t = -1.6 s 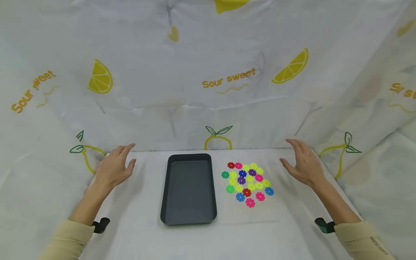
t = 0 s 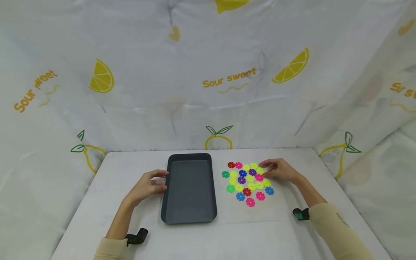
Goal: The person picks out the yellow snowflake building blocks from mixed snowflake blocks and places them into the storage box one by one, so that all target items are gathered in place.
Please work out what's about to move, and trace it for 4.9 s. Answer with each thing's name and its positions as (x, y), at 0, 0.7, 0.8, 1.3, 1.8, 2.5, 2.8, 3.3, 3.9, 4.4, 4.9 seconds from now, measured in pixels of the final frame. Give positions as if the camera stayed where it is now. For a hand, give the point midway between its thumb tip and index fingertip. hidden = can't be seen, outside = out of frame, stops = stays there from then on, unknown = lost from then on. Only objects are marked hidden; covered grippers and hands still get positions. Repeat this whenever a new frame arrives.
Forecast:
yellow snowflake block: (260, 170) (260, 170) (260, 170) (261, 170) (261, 170) (255, 165) (244, 162) (227, 162) (206, 161) (190, 159) (179, 160)
right hand: (267, 171) (266, 172) (266, 172) (267, 172) (268, 172) (263, 167) (251, 164) (233, 163) (212, 163) (196, 161) (185, 161)

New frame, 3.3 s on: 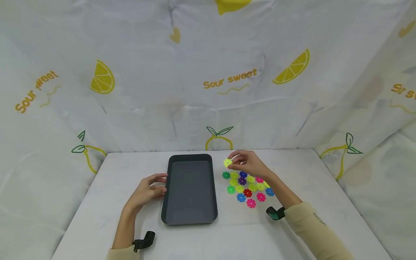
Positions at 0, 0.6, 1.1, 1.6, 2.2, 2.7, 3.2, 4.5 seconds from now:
yellow snowflake block: (228, 162) (207, 162) (191, 160) (180, 161) (176, 166) stops
right hand: (234, 164) (213, 164) (197, 162) (185, 162) (180, 166) (182, 168) (182, 165) (198, 151)

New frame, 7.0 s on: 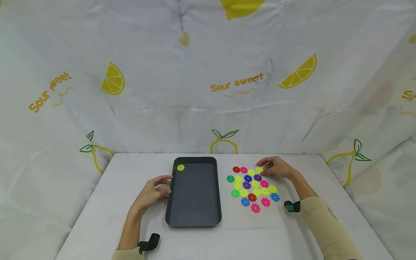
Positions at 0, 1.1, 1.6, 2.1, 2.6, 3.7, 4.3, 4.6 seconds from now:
yellow snowflake block: (259, 170) (260, 170) (260, 169) (261, 164) (257, 159) (224, 157) (205, 157) (196, 159)
right hand: (264, 170) (265, 172) (266, 171) (265, 167) (260, 161) (227, 160) (208, 159) (200, 162)

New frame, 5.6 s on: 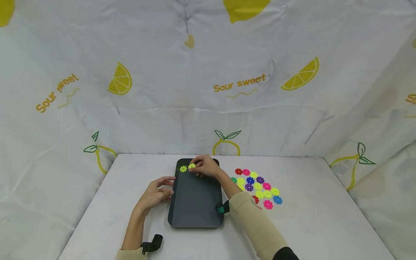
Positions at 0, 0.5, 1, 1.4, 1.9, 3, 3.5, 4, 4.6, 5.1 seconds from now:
right hand: (195, 169) (194, 169) (194, 169) (195, 170) (196, 168) (210, 154) (231, 152) (250, 163) (256, 174) (257, 176)

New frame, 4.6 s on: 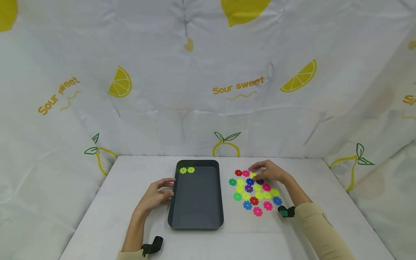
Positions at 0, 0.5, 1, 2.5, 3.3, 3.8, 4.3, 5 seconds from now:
yellow snowflake block: (253, 176) (253, 175) (253, 175) (241, 163) (211, 163) (194, 166) (185, 171) (183, 175)
right hand: (256, 175) (256, 177) (258, 176) (246, 165) (216, 164) (198, 168) (189, 173) (187, 176)

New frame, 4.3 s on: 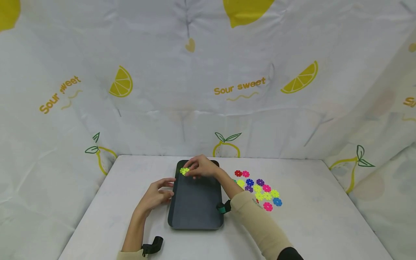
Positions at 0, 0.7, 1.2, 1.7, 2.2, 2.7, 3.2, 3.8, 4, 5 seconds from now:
right hand: (189, 173) (187, 176) (186, 177) (188, 177) (190, 176) (193, 171) (208, 162) (231, 166) (237, 171) (244, 184)

